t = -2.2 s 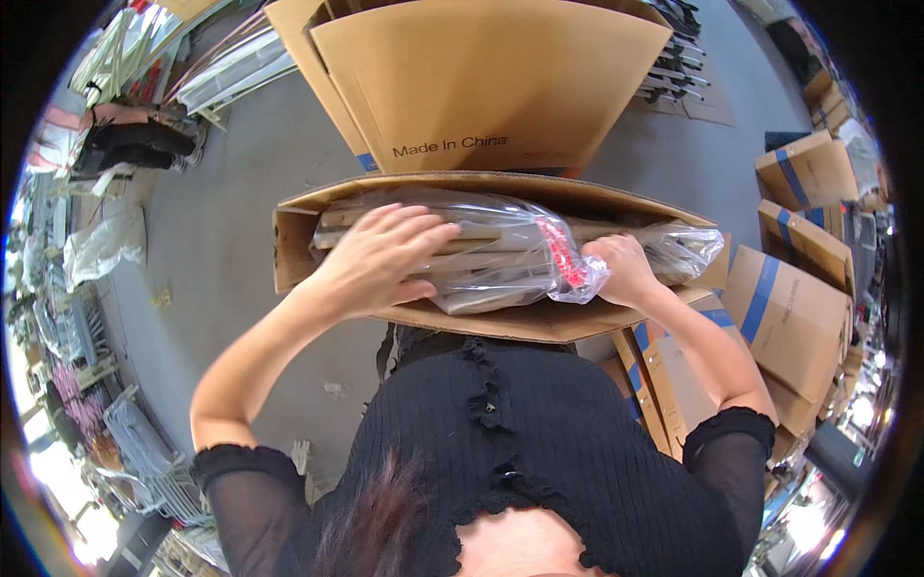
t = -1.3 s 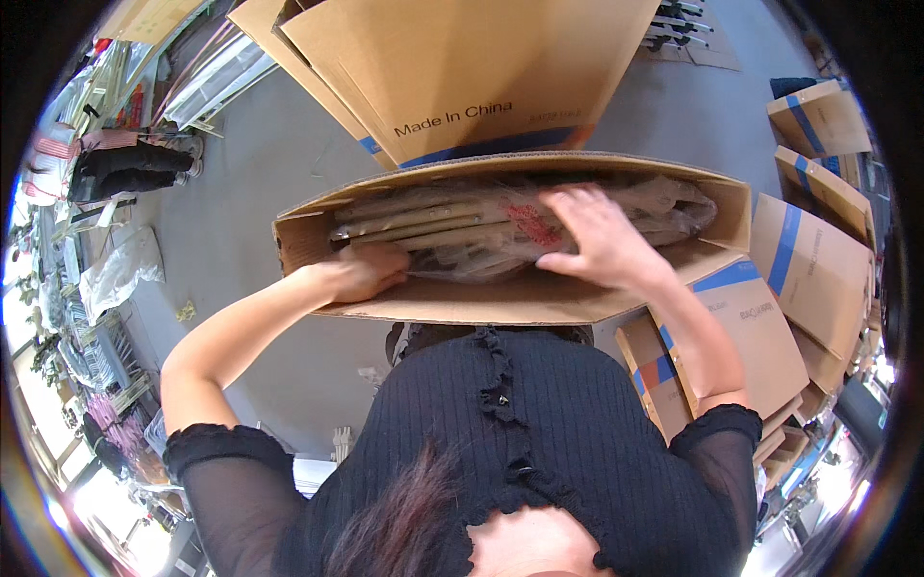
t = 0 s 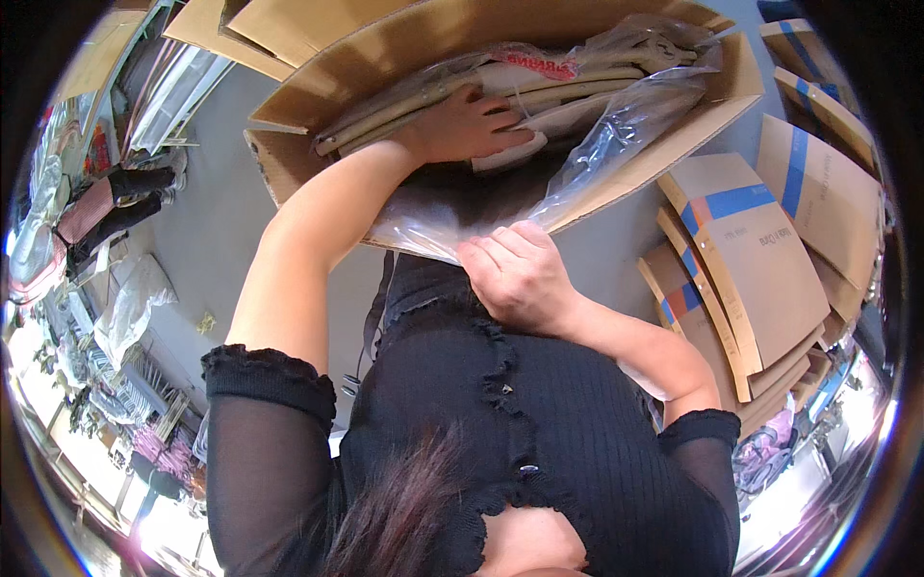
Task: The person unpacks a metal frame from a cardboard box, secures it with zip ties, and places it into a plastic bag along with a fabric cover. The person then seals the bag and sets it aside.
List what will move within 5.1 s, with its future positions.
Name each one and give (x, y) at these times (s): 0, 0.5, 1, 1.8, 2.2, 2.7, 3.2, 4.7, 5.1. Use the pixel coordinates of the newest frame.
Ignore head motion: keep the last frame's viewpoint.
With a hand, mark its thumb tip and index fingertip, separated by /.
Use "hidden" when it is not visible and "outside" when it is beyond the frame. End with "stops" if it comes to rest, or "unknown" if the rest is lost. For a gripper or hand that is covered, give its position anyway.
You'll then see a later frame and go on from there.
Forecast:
flat cardboard carton with blue stripe: (498, 130) (495, 120) (514, 162) (517, 119) (567, 164) (627, 166) (743, 187) (760, 260) (760, 260)
folded frame in clear plastic bag: (513, 108) (512, 108) (505, 144) (544, 106) (602, 177) (668, 199) (797, 252) hidden hidden
left hand: (495, 145)/(528, 135) (501, 164)/(536, 136) (420, 286)/(425, 271) (421, 257)/(414, 245) (420, 160)/(392, 158) (514, 181)/(495, 159) (772, 245)/(764, 239) (769, 294)/(773, 287) (701, 410)/(702, 413)
right hand: (472, 265)/(469, 255) (473, 257)/(481, 236) (484, 176)/(444, 125) (453, 159)/(435, 118) (632, 253)/(616, 297) (694, 247)/(687, 253) (807, 263)/(801, 264) (475, 280)/(464, 273) (561, 439)/(558, 434)

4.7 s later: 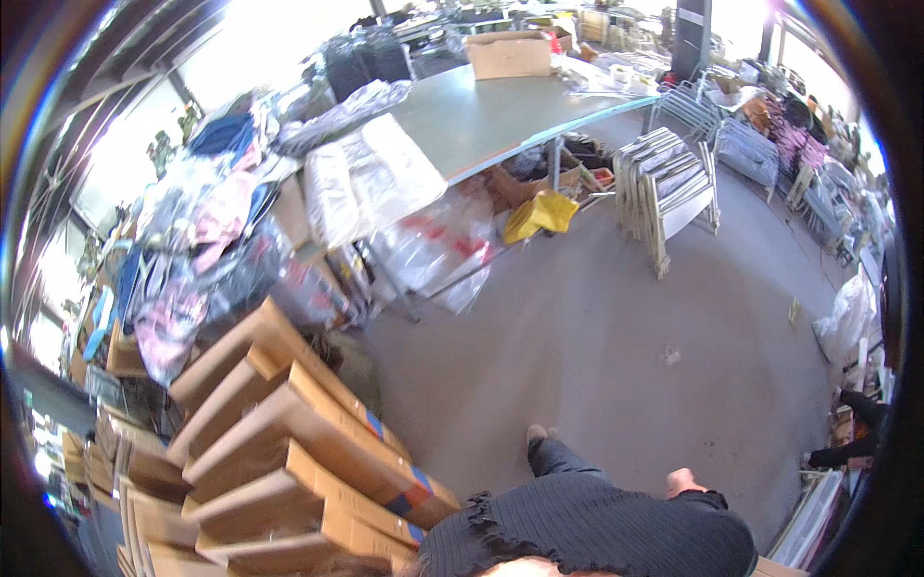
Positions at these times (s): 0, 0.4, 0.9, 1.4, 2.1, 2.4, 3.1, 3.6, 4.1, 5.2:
cream leg frame with white fabric strip: (681, 199) (681, 199) (681, 199) (685, 185) (712, 171) (689, 136) (601, 76) (544, 131) (537, 143) hidden
white fabric cover panel: (375, 176) (375, 176) (375, 176) (375, 176) (375, 176) (375, 176) (375, 176) (375, 176) (389, 181) (496, 96)
left hand: (335, 573)/outside (348, 394)/(342, 387) (525, 211)/(529, 204) (556, 237)/(553, 237) (671, 205)/(660, 201) (658, 189)/(655, 191) (565, 119)/(561, 121) (518, 141)/(517, 140) (437, 227)/(440, 240) (468, 157)/(466, 158)
right hand: (668, 481)/(672, 480) (569, 330)/(567, 331) (661, 312)/(659, 317) (647, 207)/(654, 205) (728, 142)/(728, 143) (702, 89)/(703, 88) (635, 7)/(635, 4) (605, 113)/(597, 116) (557, 135)/(558, 138) (562, 112)/(557, 115)

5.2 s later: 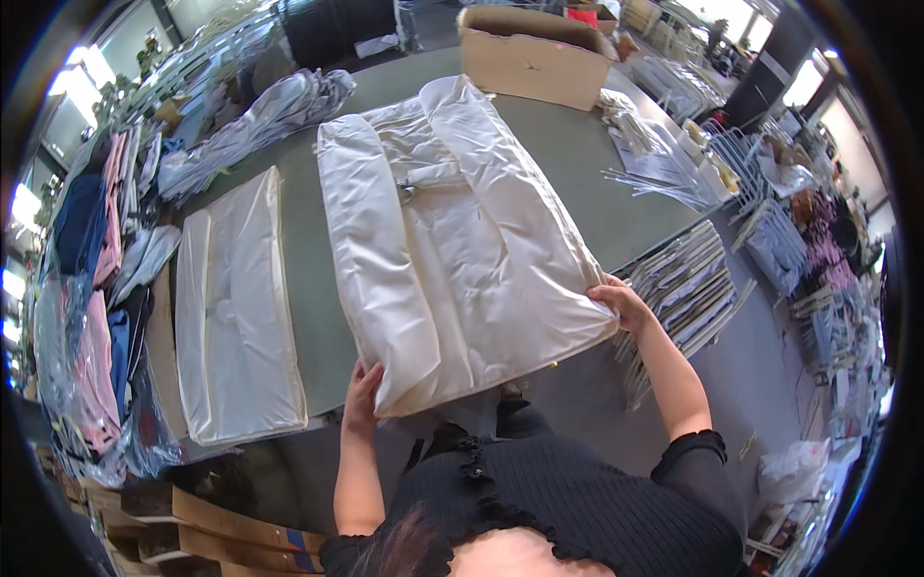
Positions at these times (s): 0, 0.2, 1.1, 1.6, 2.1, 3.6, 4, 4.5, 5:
white fabric cover panel: (455, 245) (475, 230) (577, 284) stops
folded cream tube frame with mesh fabric: outside outside outside outside outside outside outside outside (759, 513)
left hand: (374, 370)/(374, 355) (413, 343)/(411, 339) (589, 307)/(590, 299) (646, 460)/(649, 459) (696, 499)/(695, 495) outside outside outside (734, 572)/(740, 551)
right hand: (587, 297)/(574, 285) (585, 285)/(587, 272) (571, 567)/(567, 568) outside outside outside outside (742, 573)/(742, 569) (737, 515)/(730, 516)

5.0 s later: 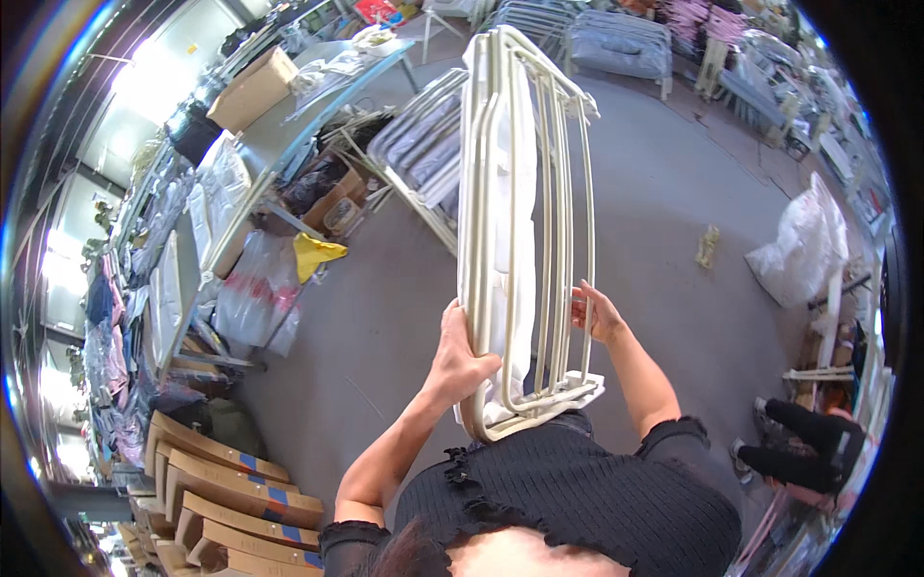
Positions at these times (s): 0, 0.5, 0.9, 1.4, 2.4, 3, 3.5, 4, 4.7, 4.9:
folded cream tube frame with mesh fabric: (523, 238) (280, 201) (222, 184) (199, 181) (221, 188) stops
printed instruction sheet: hidden hidden hidden hidden (315, 88) (329, 91) (328, 83) (262, 115) (283, 146) (284, 147)
left hand: (493, 356)/(478, 305) (272, 317)/(265, 298) (227, 272)/(222, 262) (189, 233)/(191, 227) (206, 220)/(202, 219) (230, 178)/(227, 175) (245, 168)/(243, 167) (261, 135)/(260, 137) (288, 160)/(287, 162) (285, 159)/(284, 164)
right hand: (578, 284)/(567, 292) (360, 214)/(357, 206) (276, 180)/(276, 174) (221, 162)/(225, 158) (317, 108)/(321, 110) (343, 98)/(345, 97) (328, 78)/(332, 77) (268, 108)/(267, 104) (306, 126)/(304, 127) (297, 131)/(302, 130)

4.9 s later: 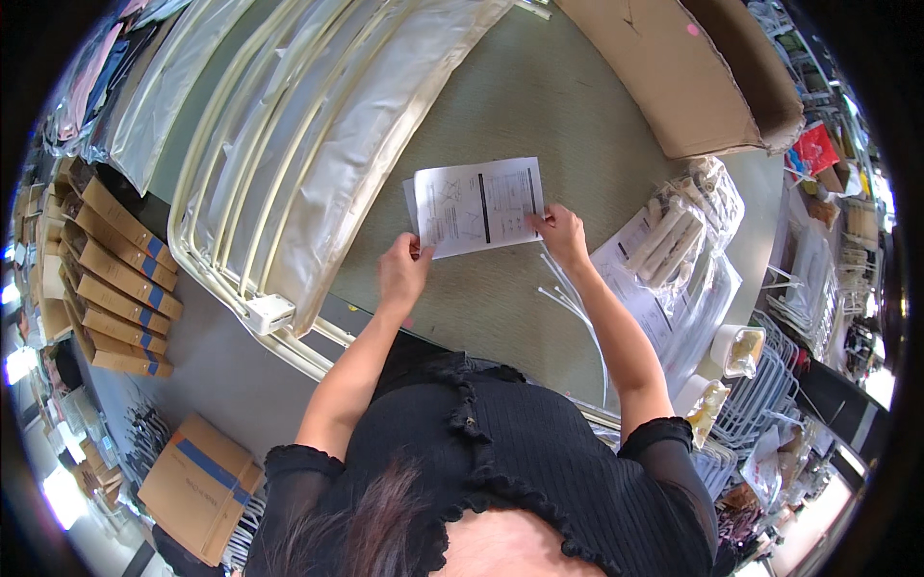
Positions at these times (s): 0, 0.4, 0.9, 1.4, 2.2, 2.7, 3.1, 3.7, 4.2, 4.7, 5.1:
printed instruction sheet: (476, 206) (471, 213) (479, 208) (349, 175) (253, 208) (277, 181) stops
open worn cardboard box: (686, 72) (686, 72) (686, 72) (686, 72) (668, 42) (659, 47) (673, 41) (644, 38) (654, 33) (664, 35) (664, 35)
white foam sleeve: hidden hidden hidden hidden hidden hidden hidden hidden hidden (715, 43) (267, 452)
white foam sleeve: hidden hidden hidden hidden hidden hidden hidden hidden hidden (767, 69) (404, 338)
left hand: (431, 249)/(419, 247) (426, 254)/(425, 236) (457, 261)/(452, 246) (279, 210)/(281, 202) (223, 208)/(239, 213) (594, 85)/(618, 34) (646, 86)/(676, 63) (661, 75)/(675, 61) (657, 76)/(676, 56) (695, 128)/(700, 40) (398, 359)/(358, 303)
right hand: (529, 219)/(540, 219) (519, 218)/(538, 218) (528, 219)/(535, 193) (569, 170)/(570, 169) (652, 65)/(655, 70) (628, 91)/(649, 82) (604, 20)/(595, 4) (641, 60)/(632, 40) (622, 27)/(624, 7) (726, 67)/(747, 50) (402, 323)/(385, 321)

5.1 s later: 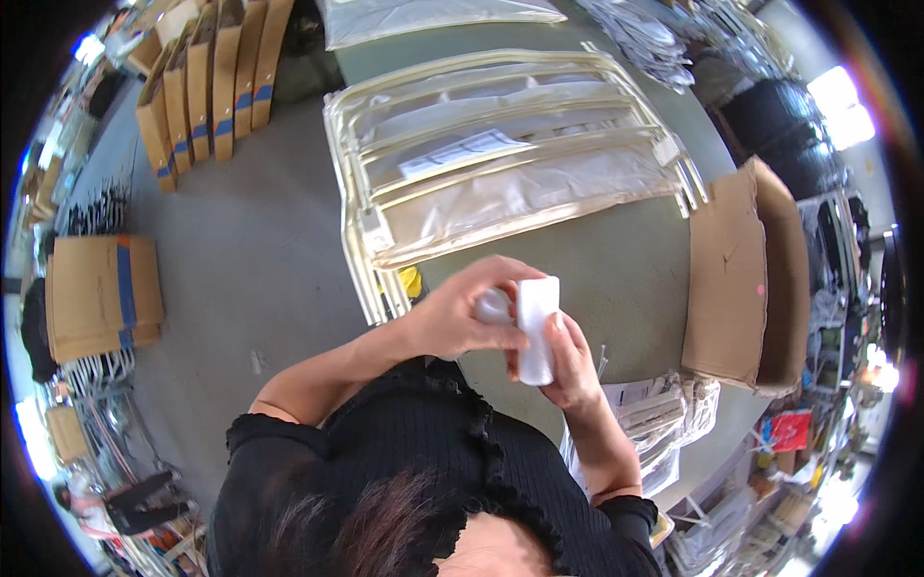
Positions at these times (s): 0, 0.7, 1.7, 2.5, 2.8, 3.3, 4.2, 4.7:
folded cream tube frame with mesh fabric: (498, 144) (498, 144) (498, 144) (498, 144) (498, 144) (498, 144) (454, 138) (487, 120)
white foam sleeve: (494, 306) (300, 197) (354, 203) (333, 192) (333, 192) hidden hidden hidden
white foam sleeve: (537, 329) (321, 263) (371, 257) (353, 248) (336, 211) (383, 182) (371, 184) (376, 192)
left hand: (524, 338)/(539, 283) (341, 236)/(344, 227) (386, 224)/(402, 223) (358, 220)/(367, 216) (329, 204)/(326, 191) (373, 189)/(370, 203) (390, 180)/(361, 189) (386, 172)/(385, 179)
right hand: (549, 318)/(516, 310) (334, 227)/(346, 223) (353, 216)/(355, 205) (357, 201)/(360, 195) (332, 232)/(353, 223) (378, 187)/(405, 181) (378, 185)/(393, 183) (391, 187)/(419, 179)

